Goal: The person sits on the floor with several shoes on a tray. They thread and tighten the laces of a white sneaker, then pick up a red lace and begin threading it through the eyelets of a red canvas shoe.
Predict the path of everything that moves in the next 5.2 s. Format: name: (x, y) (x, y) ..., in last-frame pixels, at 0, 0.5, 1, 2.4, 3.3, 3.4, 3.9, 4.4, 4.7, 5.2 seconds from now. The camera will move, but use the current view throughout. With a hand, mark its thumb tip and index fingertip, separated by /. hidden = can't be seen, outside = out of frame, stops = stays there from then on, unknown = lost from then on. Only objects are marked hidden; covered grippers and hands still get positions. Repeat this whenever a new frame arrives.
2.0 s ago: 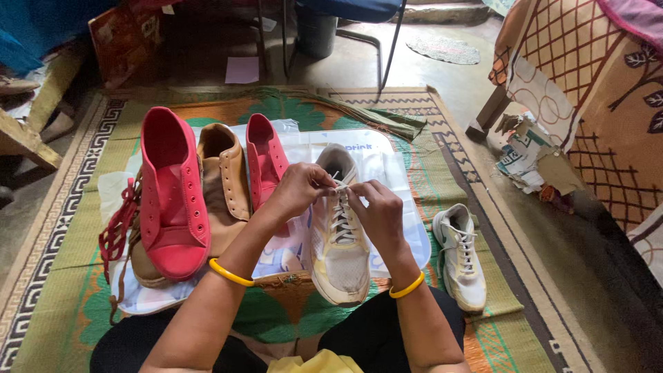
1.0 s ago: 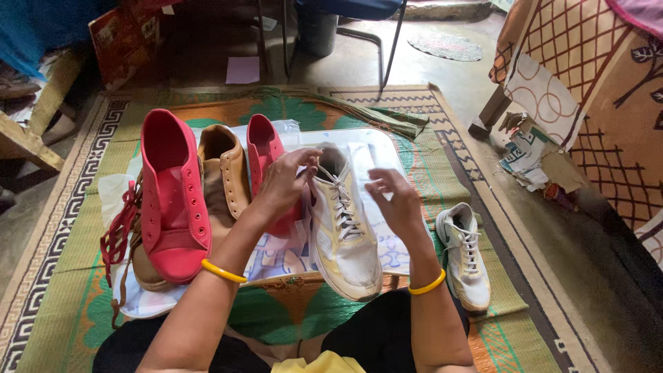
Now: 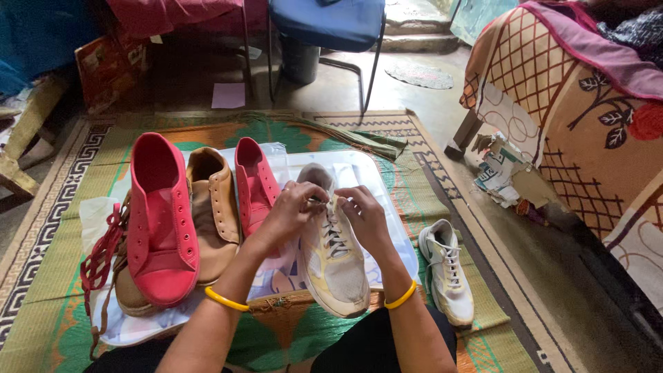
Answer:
white and yellow laced sneaker: (331, 243) (313, 240) (304, 268) (306, 264) stops
left hand: (320, 211)/(325, 199) (304, 202)/(305, 186) (303, 238)/(306, 220) (302, 219)/(308, 210) (301, 224)/(313, 207) (299, 224)/(312, 209) (303, 219)/(308, 210) (303, 218)/(306, 209) (313, 228)/(317, 215) (308, 221)/(313, 205)
right hand: (339, 200)/(337, 193) (316, 199)/(316, 195) (353, 208)/(359, 204) (330, 231)/(315, 216) (318, 228)/(317, 218) (318, 232)/(315, 221) (319, 230)/(313, 220) (338, 222)/(337, 216) (318, 211)/(319, 204) (316, 225)/(312, 214)

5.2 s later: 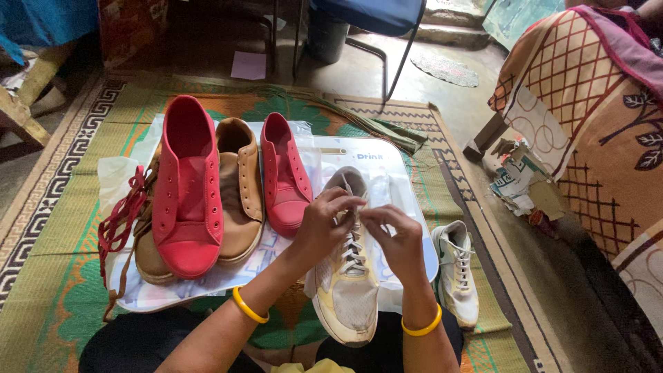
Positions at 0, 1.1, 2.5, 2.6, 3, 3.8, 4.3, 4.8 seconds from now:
white and yellow laced sneaker: (347, 260) (342, 265) (342, 264) (343, 266) (338, 268) (352, 266) (347, 276) (383, 262)
left hand: (354, 219)/(362, 203) (352, 217)/(348, 214) (340, 213)/(335, 177) (331, 213)/(330, 180) (297, 243)/(317, 193) (308, 262)/(330, 220) (326, 240)/(333, 204) (322, 244)/(327, 237)
right hand: (363, 224)/(361, 213) (356, 226)/(361, 215) (351, 244)/(372, 204) (351, 244)/(375, 201) (346, 249)/(345, 216) (373, 245)/(378, 230) (369, 252)/(372, 239) (419, 246)/(434, 231)

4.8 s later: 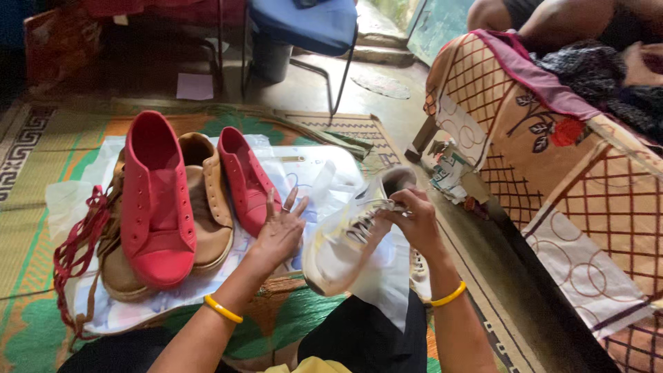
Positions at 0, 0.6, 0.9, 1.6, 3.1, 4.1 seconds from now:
white and yellow laced sneaker: (354, 232) (356, 203) (343, 203) (345, 185) (363, 176) (361, 169)
white and yellow laced sneaker: (420, 271) (420, 271) (420, 271) (420, 271) (420, 271) (423, 238)
left hand: (298, 231)/(302, 224) (299, 251)/(291, 234) (317, 244)/(325, 225) (314, 253)/(305, 230) (326, 248)/(313, 230) (317, 232)/(315, 217)
right hand: (381, 214)/(392, 200) (377, 196)/(385, 194) (368, 223)/(378, 207) (351, 200)/(360, 197) (362, 210)/(372, 198) (420, 225)/(428, 214)

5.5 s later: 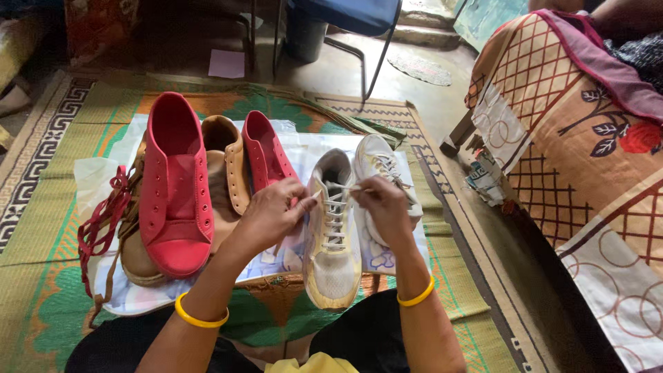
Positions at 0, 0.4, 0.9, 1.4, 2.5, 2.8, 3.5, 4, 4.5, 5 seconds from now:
left hand: (311, 204)/(303, 203) (323, 199)/(329, 199) (354, 187)/(364, 181) (335, 186)/(341, 175) (334, 189)/(333, 188) (339, 192)/(339, 190) (316, 193)/(308, 192) (329, 201)/(326, 172) (313, 187)/(317, 167) (316, 192)/(320, 175)
right hand: (352, 195)/(354, 188) (376, 179)/(367, 177) (361, 188)/(361, 171) (365, 185)/(369, 179) (387, 187)/(385, 193) (344, 202)/(352, 188) (352, 201)/(356, 199) (355, 193)/(352, 187) (350, 192)/(351, 187) (350, 199)/(350, 190)

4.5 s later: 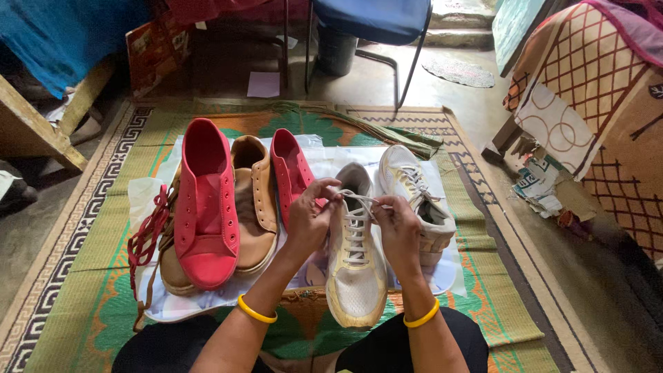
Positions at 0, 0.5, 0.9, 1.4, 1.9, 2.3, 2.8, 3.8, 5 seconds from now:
left hand: (335, 203)/(338, 181) (337, 208)/(341, 190) (332, 199)/(338, 201) (327, 195)/(329, 196) (322, 197)/(342, 197) (328, 237)/(352, 200) (345, 213)/(359, 202) (344, 210)/(356, 171) (354, 209)/(346, 203)
right hand: (375, 207)/(376, 202) (374, 214)/(375, 205) (380, 209)/(383, 213) (400, 210)/(400, 208) (385, 216)/(385, 205) (375, 213)/(375, 197) (373, 203)/(370, 193) (363, 218)/(364, 213) (363, 212)/(365, 203)

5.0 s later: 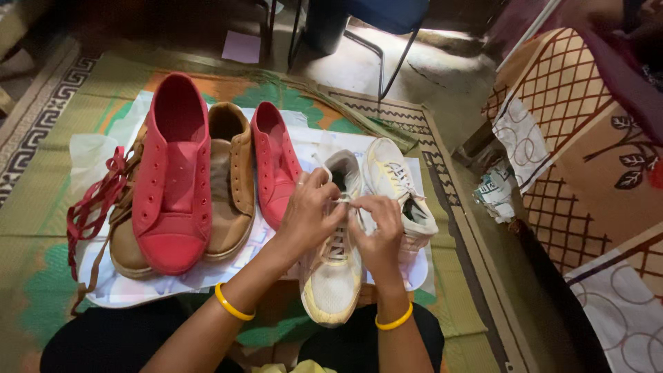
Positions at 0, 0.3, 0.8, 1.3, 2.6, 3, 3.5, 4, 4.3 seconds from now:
left hand: (342, 208)/(334, 199) (340, 205)/(340, 205) (344, 209)/(342, 205) (321, 199)/(319, 196) (343, 213)/(349, 201) (342, 210)/(347, 192) (342, 208)/(344, 197) (344, 202)/(343, 188) (338, 204)/(339, 194)
right hand: (353, 213)/(357, 204) (351, 220)/(354, 213) (373, 219)/(392, 201) (367, 212)/(371, 209) (356, 206)/(357, 200) (353, 210)/(351, 200) (357, 199)/(360, 192) (350, 206)/(351, 193) (345, 211)/(348, 199)

